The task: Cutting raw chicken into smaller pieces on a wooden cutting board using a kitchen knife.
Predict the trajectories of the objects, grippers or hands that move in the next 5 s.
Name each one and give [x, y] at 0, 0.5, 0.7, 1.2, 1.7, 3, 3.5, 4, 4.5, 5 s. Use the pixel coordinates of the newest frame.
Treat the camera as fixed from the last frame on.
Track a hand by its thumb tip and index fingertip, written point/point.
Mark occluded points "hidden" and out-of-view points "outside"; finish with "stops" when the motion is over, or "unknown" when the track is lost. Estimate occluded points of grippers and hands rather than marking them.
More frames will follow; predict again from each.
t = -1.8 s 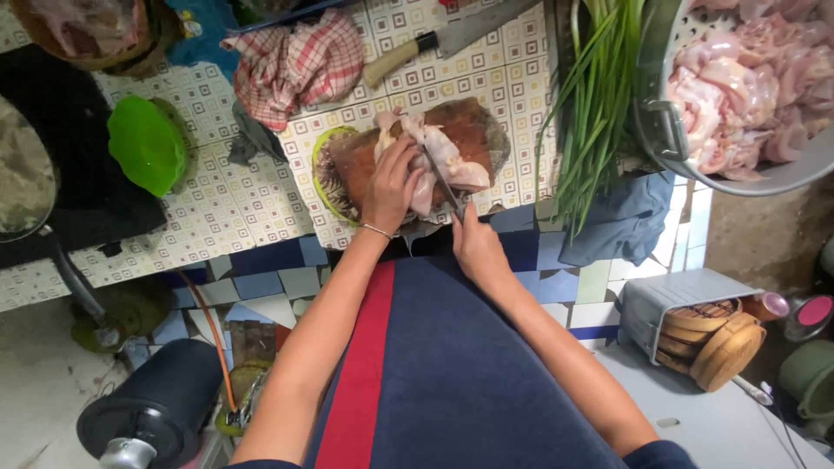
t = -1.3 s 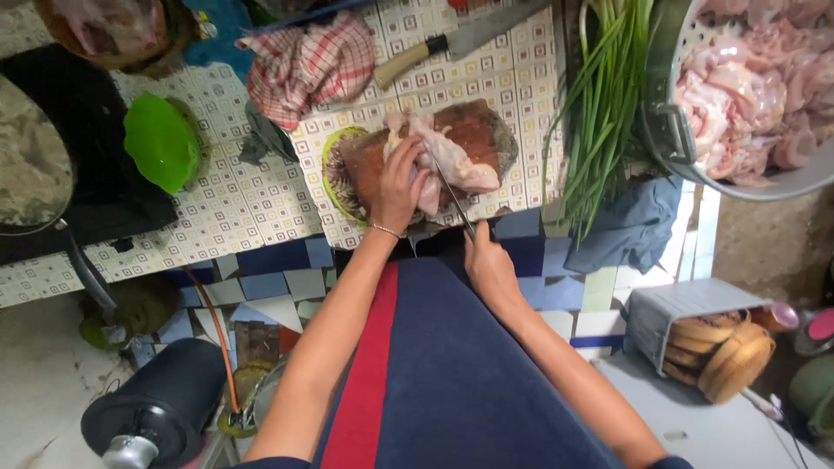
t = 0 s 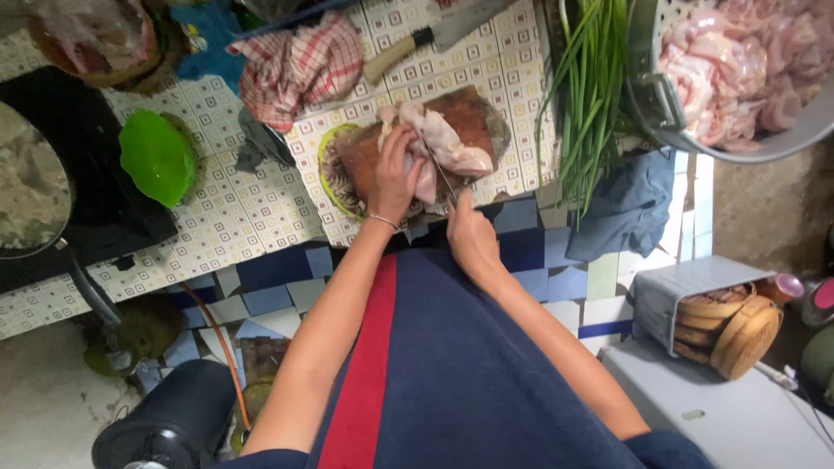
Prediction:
dark-handled kitchen knife: [442, 176] [452, 194] [448, 185] [444, 180] [442, 180] [439, 208] [428, 181] [448, 204] [452, 213] [483, 223]
left hand: [422, 158]/[413, 133] [423, 160]/[417, 136] [423, 160]/[414, 133] [431, 162]/[415, 135] [414, 187]/[422, 165] [414, 168]/[412, 153] [411, 165]/[407, 151] [389, 164]/[386, 158] [399, 169]/[384, 172] [407, 192]/[401, 167]
right hand: [448, 209]/[466, 192] [462, 230]/[480, 218] [457, 220]/[473, 205] [452, 216]/[469, 202] [450, 216]/[468, 206] [442, 253]/[456, 248] [429, 217]/[444, 211] [451, 248]/[464, 241] [460, 258]/[472, 254] [496, 267]/[500, 269]

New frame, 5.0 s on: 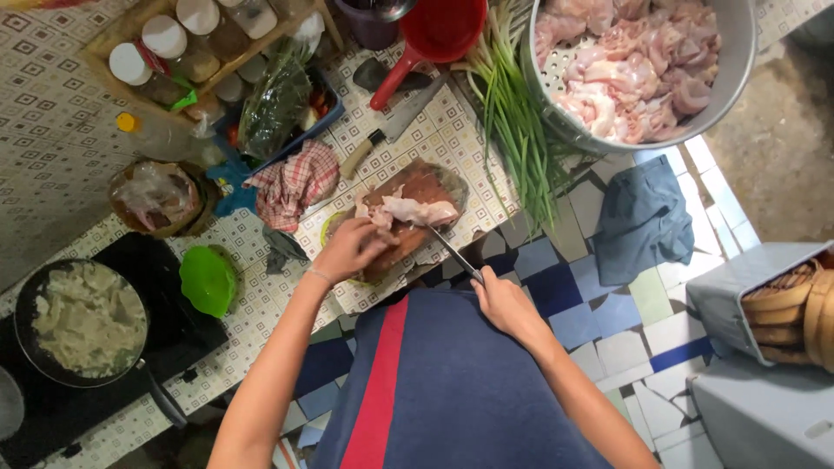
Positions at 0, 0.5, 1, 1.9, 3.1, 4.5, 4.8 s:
dark-handled kitchen knife: [455, 254] [463, 245] [528, 245] [645, 236] [520, 251] [594, 226] [632, 246]
raw chicken piece: [407, 211] [402, 215] [416, 172] outside hidden hidden hidden
left hand: [386, 246]/[379, 229] [365, 231]/[369, 225] [394, 164]/[383, 188] outside [310, 216]/[312, 210] outside [604, 57]/[597, 29]
right hand: [476, 287]/[483, 289] [491, 272]/[498, 274] [563, 272]/[560, 277] [656, 264]/[662, 282] [540, 277]/[558, 290] [614, 253]/[632, 268] [646, 275]/[640, 286]

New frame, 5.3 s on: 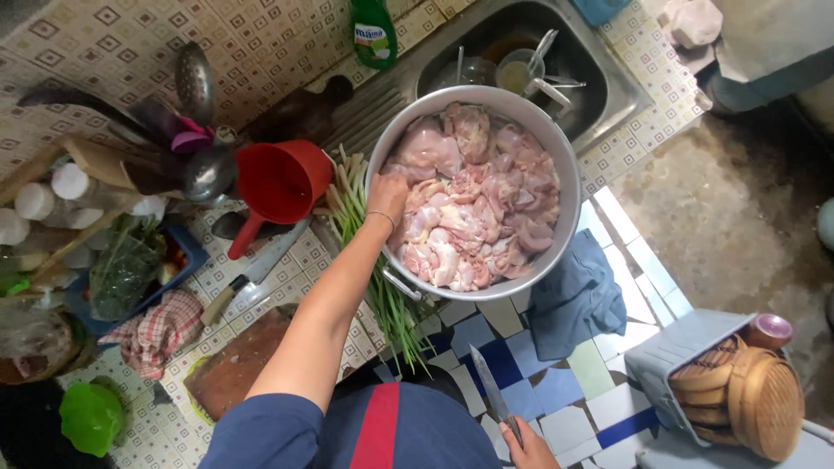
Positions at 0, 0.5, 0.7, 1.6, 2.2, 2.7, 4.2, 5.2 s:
dark-handled kitchen knife: [493, 391] [481, 382] [474, 383] [343, 408] [278, 390] [262, 387] [262, 415] [259, 398]
raw chicken piece: [399, 182] [393, 151] [364, 158] [240, 376] [245, 378] [228, 387] [234, 387] [223, 385]
left hand: [396, 185]/[402, 189] [370, 133]/[384, 124] [369, 153]/[360, 123] [211, 380]/[208, 379] [227, 371]/[219, 370] [195, 385]/[171, 372] [218, 397]/[201, 395] [248, 403]/[236, 399]
right hand: [497, 423]/[500, 433] [483, 412]/[487, 420] [477, 412]/[483, 426] [364, 443]/[384, 452] [302, 428]/[323, 427] [283, 418]/[304, 413] [269, 426]/[277, 418] [266, 418]/[285, 407]

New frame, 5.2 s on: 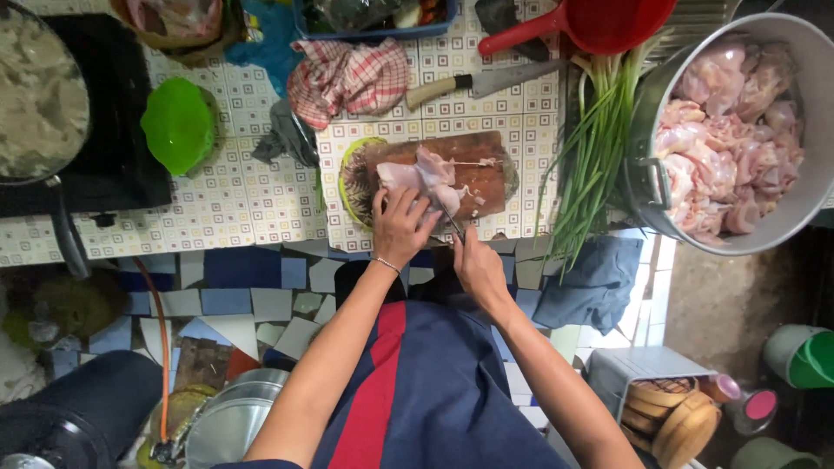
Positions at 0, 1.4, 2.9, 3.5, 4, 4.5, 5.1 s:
left hand: [441, 213]/[427, 203] [432, 205]/[430, 194] [438, 217]/[433, 201] [429, 214]/[432, 202] [425, 216]/[432, 203] [422, 212]/[431, 199] [418, 210]/[429, 200]
right hand: [454, 238]/[465, 238] [458, 252]/[474, 244] [449, 236]/[463, 229] [461, 255]/[468, 239] [459, 258]/[475, 248] [447, 237]/[465, 223] [461, 262]/[476, 255]

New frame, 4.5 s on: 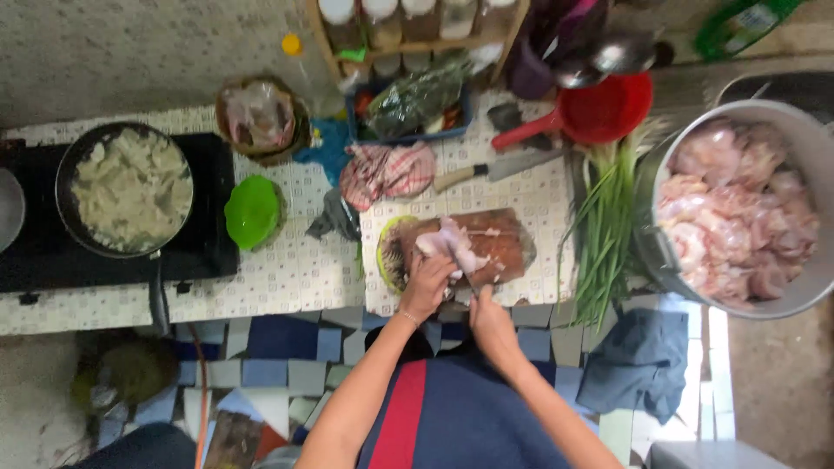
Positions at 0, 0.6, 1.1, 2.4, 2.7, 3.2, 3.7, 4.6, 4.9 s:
dark-handled kitchen knife: [465, 276] [474, 288] [476, 294] [498, 296] [500, 293] [488, 278] [485, 282] [485, 280] [496, 294]
left hand: [448, 278]/[456, 266] [444, 277]/[453, 267] [443, 277]/[450, 267] [440, 276]/[450, 266] [441, 287]/[447, 272] [439, 259]/[437, 247] [438, 254]/[435, 246] [434, 252]/[440, 242] [436, 248]/[425, 232]
right hand: [471, 301]/[487, 288] [484, 323]/[499, 317] [483, 325]/[498, 318] [505, 318]/[516, 316] [512, 330]/[524, 330] [487, 290]/[497, 295] [493, 303]/[505, 302] [497, 307]/[508, 299] [510, 327]/[525, 331]

